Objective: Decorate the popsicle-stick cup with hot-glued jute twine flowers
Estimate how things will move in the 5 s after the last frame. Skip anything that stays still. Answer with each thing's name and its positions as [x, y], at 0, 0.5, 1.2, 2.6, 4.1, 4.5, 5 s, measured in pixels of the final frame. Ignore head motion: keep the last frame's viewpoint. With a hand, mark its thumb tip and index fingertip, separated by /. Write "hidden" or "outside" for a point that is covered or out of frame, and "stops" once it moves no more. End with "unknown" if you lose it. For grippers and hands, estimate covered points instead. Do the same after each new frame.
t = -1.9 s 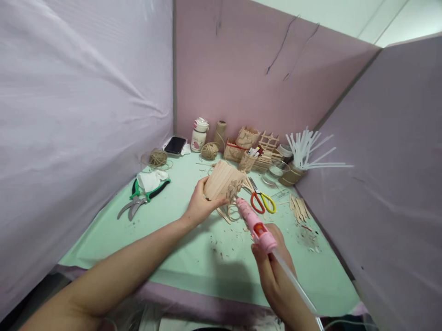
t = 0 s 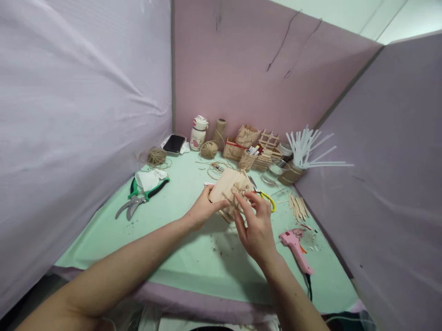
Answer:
popsicle-stick cup: [231, 189] [227, 193] [229, 193] [229, 180] [228, 183] [219, 172] [200, 156]
jute twine strand: hidden hidden hidden [238, 211] [232, 216] [234, 197] [224, 192]
left hand: [230, 201]/[221, 188] [234, 204]/[223, 188] [233, 202]/[225, 190] [218, 185]/[224, 178] unknown
right hand: [237, 212]/[235, 193] [236, 199]/[224, 198] [243, 201]/[229, 199] [240, 189]/[248, 173] [232, 197]/[246, 178] [234, 198]/[237, 183] [238, 194]/[236, 195]

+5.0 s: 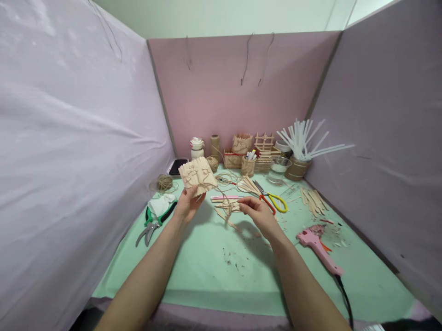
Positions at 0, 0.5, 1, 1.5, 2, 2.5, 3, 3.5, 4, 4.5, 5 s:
popsicle-stick cup: [198, 175] [202, 176] [207, 179] [205, 179] [204, 179] [197, 178] [191, 188] [190, 208] [191, 210] [190, 208] [189, 206]
jute twine strand: [225, 203] [226, 202] [233, 196] [231, 200] [229, 197] [232, 201] [234, 211] [235, 231] [233, 224] stops
left hand: [197, 184]/[195, 181] [197, 186]/[200, 179] [203, 190]/[203, 182] [201, 188]/[202, 182] [205, 189]/[196, 180] [204, 189]/[184, 178] [204, 205]/[177, 190] [203, 228]/[178, 207] [191, 233]/[182, 207] [188, 230]/[179, 208] [199, 234]/[199, 232]
right hand: [238, 203]/[238, 203] [228, 211]/[230, 197] [245, 196]/[242, 200] [277, 190]/[260, 183] [246, 197]/[247, 191] [250, 197]/[254, 192] [257, 203]/[257, 202] [271, 219]/[272, 216] [269, 231]/[270, 227] [284, 231]/[283, 227] [362, 226]/[364, 224]

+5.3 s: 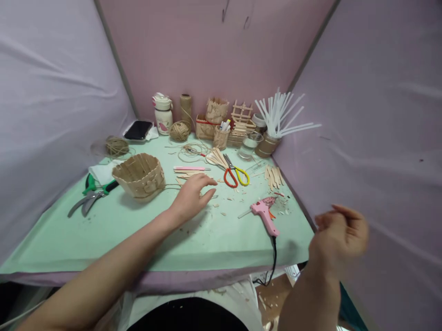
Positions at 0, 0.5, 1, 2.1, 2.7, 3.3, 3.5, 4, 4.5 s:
small wooden petal pieces: hidden hidden hidden [225, 213] [223, 212] [220, 200] stops
left hand: [213, 189]/[216, 186] [233, 184]/[231, 183] [228, 175]/[229, 175] [228, 210]/[227, 210] [227, 211]/[224, 208] [221, 201]/[219, 198] stops
right hand: [328, 212]/[330, 207] [250, 184]/[249, 186] [247, 184]/[243, 186] [227, 211]/[231, 212] [241, 193]/[237, 192] [241, 182]/[238, 185] [242, 182]/[239, 186] [239, 183]/[235, 185] [228, 203]/[218, 200]

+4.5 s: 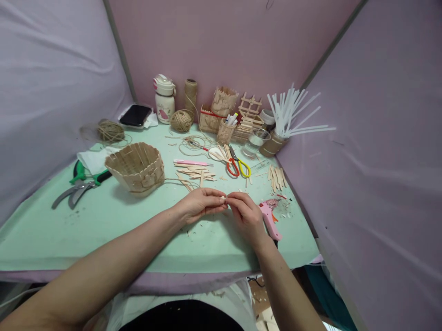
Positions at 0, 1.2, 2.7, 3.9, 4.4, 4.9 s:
small wooden petal pieces: [224, 199] [223, 198] [221, 198] [221, 197] [217, 191] [217, 192]
left hand: [226, 200]/[225, 196] [226, 199]/[221, 194] [225, 194]/[219, 193] [225, 193]/[219, 192] [223, 190]/[216, 189] [223, 190]/[216, 189]
right hand: [233, 204]/[223, 201] [227, 198]/[224, 200] [221, 193]/[223, 195] [223, 194]/[224, 195] [237, 187]/[232, 188] [239, 173]/[237, 174]

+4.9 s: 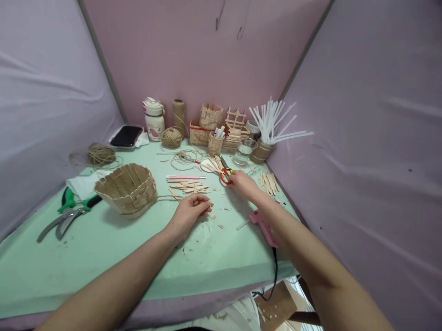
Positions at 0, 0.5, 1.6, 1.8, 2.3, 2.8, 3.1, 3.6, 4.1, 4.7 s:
small wooden petal pieces: [210, 204] [211, 202] [208, 197] [207, 197] [207, 198] [207, 198] [207, 198] [207, 199] [198, 189] [199, 190]
left hand: [216, 202]/[210, 201] [215, 201]/[209, 200] [210, 197]/[204, 195] [210, 197]/[205, 196] [210, 199]/[205, 196] [210, 199]/[206, 197] [210, 199]/[205, 197] [210, 199]/[207, 197] [202, 189]/[198, 189] [203, 190]/[198, 189]
right hand: [232, 183]/[230, 183] [240, 178]/[237, 179] [209, 195]/[209, 195] [208, 195]/[209, 196] [208, 197]/[209, 197] [208, 197]/[209, 197] [209, 197]/[209, 196] [209, 198]/[209, 197] [232, 194]/[233, 195] [219, 188]/[216, 188]

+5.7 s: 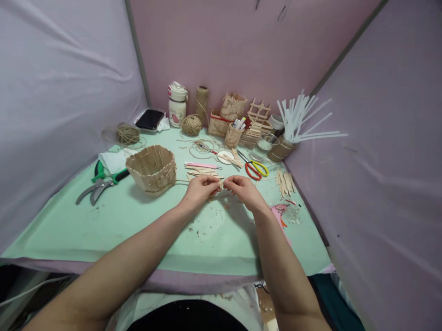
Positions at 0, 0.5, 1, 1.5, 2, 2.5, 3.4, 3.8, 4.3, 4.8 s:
pink hot glue gun: [278, 216] [278, 216] [278, 216] [278, 216] [278, 216] [281, 220] [298, 204] [263, 203] [256, 203] [255, 203]
right hand: [224, 182]/[225, 187] [224, 182]/[224, 187] [224, 183]/[225, 188] [228, 185]/[227, 189] [237, 225]/[231, 231] [278, 211]/[278, 218] [290, 207]/[280, 205] [259, 203]/[244, 212] [254, 204]/[243, 216] [254, 204]/[244, 217]

